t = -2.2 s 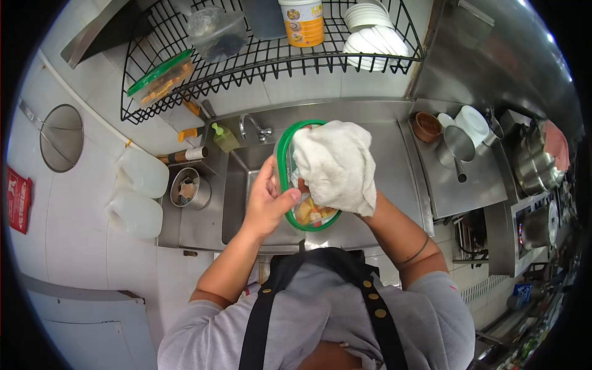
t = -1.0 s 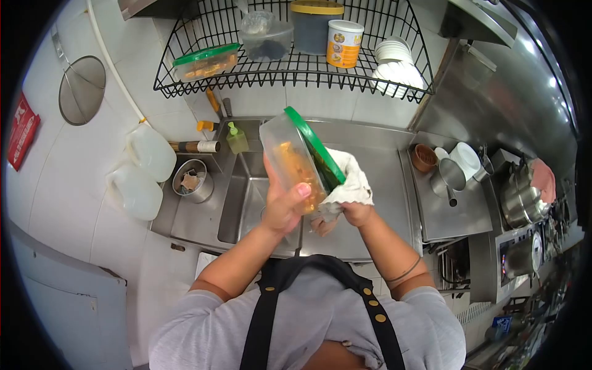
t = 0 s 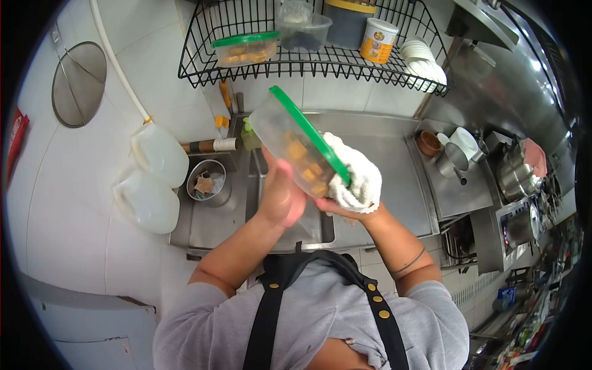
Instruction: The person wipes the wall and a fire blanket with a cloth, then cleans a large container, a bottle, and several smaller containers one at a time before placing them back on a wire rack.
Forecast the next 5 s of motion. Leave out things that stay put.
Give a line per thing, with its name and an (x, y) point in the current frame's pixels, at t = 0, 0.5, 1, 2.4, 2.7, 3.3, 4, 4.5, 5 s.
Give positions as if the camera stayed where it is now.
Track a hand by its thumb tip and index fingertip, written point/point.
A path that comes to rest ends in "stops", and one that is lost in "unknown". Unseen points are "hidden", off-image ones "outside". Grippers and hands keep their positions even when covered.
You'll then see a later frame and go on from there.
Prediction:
white cloth: (356, 178) (388, 119) (343, 149) (324, 140) (301, 137) (370, 122) (355, 94) (328, 124) (300, 124)
clear oval tub with green lid: (298, 143) (250, 138) (232, 141) (280, 100) (283, 97) (286, 102) (261, 74) (241, 54) (227, 41)
left hand: (278, 159)/(297, 126) (215, 149)/(203, 107) (175, 125)/(187, 103) (278, 127)/(242, 93) (282, 126)/(257, 97) (280, 146)/(235, 102) (310, 109)/(253, 41) (193, 92)/(205, 53) (169, 88)/(198, 44)
right hand: (313, 194)/(324, 158) (371, 127)/(382, 86) (323, 151)/(324, 126) (286, 153)/(277, 119) (269, 143)/(266, 107) (337, 123)/(371, 81) (321, 109)/(311, 45) (279, 127)/(287, 79) (265, 109)/(275, 77)

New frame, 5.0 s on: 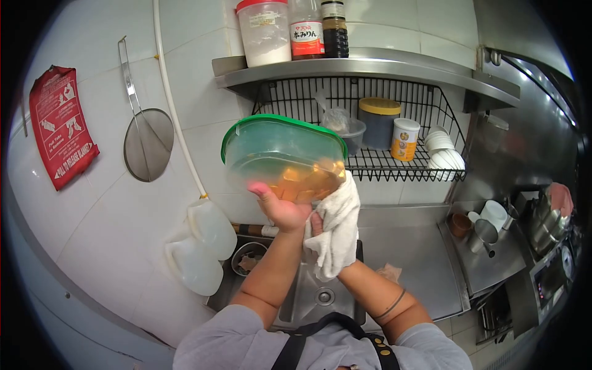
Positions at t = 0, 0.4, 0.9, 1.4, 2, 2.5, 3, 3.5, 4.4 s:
white cloth: (337, 225) (361, 224) (398, 273) (424, 282) (430, 281) (436, 242) (416, 226) (403, 226) (422, 206)
clear oval tub with green lid: (285, 157) (236, 95) (248, 55) (252, 55) (261, 55) stops
clear oval Knorr tub with green lid: (298, 152) (298, 152) (298, 152) (298, 152) (306, 151) (343, 180) (375, 232) (378, 245) (395, 238)
left hand: (244, 188)/(263, 155) (243, 135)/(217, 110) (243, 68)/(225, 40) (232, 71)/(222, 48) (320, 157)/(292, 143) (355, 211)/(348, 191) (373, 248)/(356, 228) (386, 250)/(375, 238) (393, 237)/(386, 226)
right hand: (312, 213)/(319, 187) (340, 221)/(340, 199) (378, 277)/(376, 262) (409, 285)/(407, 273) (414, 287)/(413, 277) (424, 243)/(419, 232) (406, 211)/(393, 211) (388, 257)/(381, 244) (416, 206)/(403, 212)

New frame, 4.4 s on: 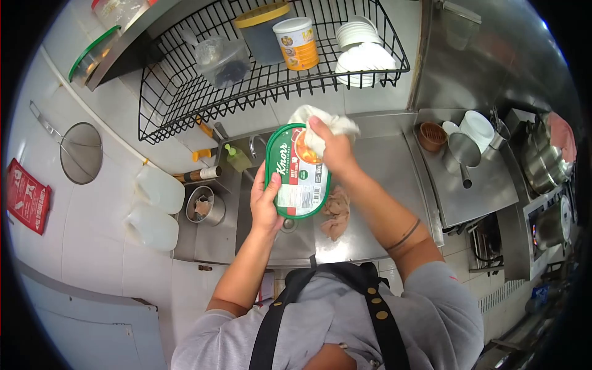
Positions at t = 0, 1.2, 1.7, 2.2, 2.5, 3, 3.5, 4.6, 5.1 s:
white cloth: (324, 128) (328, 162) (329, 111) (325, 186) (336, 214) (365, 223) (351, 212) (418, 203) (398, 193)
clear oval tub with green lid: (95, 54) (95, 54) (95, 54) (95, 54) (95, 54) (95, 54) (134, 12) stops
clear oval Knorr tub with green lid: (298, 171) (279, 151) (253, 150) (75, 51) (93, 35) (86, 42) outside outside outside
dark canister with yellow lid: (262, 33) (262, 33) (262, 33) (262, 33) (262, 33) (262, 33) (262, 33) (268, 27) (226, 42)
left hand: (279, 176)/(278, 159) (251, 181)/(260, 161) (220, 176)/(225, 152) unknown
right hand: (307, 130)/(300, 138) (299, 170)/(286, 144) (308, 112)/(296, 99) (313, 186)/(305, 185) (327, 210)/(320, 207) (359, 213)/(353, 215) (340, 208)/(335, 207) (417, 199)/(416, 185) (395, 182)/(398, 157)

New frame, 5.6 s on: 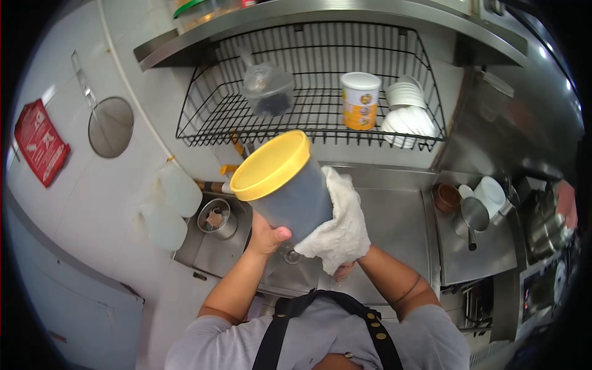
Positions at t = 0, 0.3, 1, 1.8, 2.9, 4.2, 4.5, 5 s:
white cloth: (340, 222) (319, 206) (245, 226) (258, 242) (199, 254) (312, 289) (294, 284) (311, 276)
dark canister with yellow lid: (285, 188) (272, 211) (214, 259) (225, 235) (115, 38) (159, 21) stops
small knotted plastic bag: (261, 77) (261, 77) (261, 77) (261, 77) (261, 77) (258, 75) (303, 80) (315, 117)
round clear container with dark contents: (270, 97) (270, 97) (270, 97) (270, 97) (270, 97) (270, 97) (270, 97) (246, 90)
left hand: (286, 235)/(266, 175) (278, 245)/(251, 187) (221, 236)/(211, 193) (209, 224)/(206, 215) (112, 37)/(92, 40) (258, 80)/(249, 64) (294, 95)/(289, 63) (234, 102)/(236, 85)
right hand: (300, 235)/(324, 173) (316, 221)/(312, 199) (226, 239)/(217, 211) (245, 238)/(246, 211) (187, 256)/(184, 235) (287, 283)/(302, 282) (273, 279)/(283, 276) (279, 273)/(306, 249)

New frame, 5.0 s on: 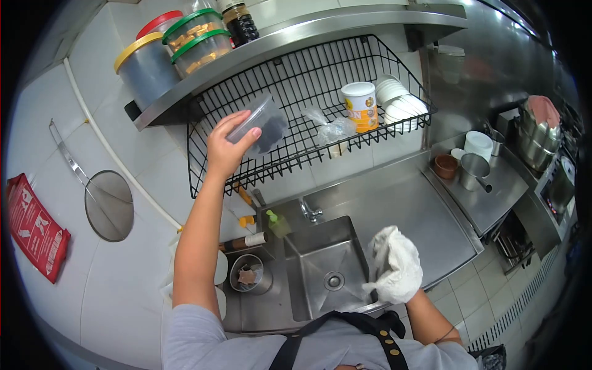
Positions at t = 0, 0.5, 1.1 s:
white cloth: (395, 265) (327, 209) (309, 250)
round clear container with dark contents: (259, 127) (281, 225) (263, 237)
left hand: (262, 135)/(254, 121) (280, 254)/(258, 207) (235, 239)/(244, 218)
right hand: (364, 280)/(379, 246) (318, 219)/(311, 205) (303, 276)/(289, 254)

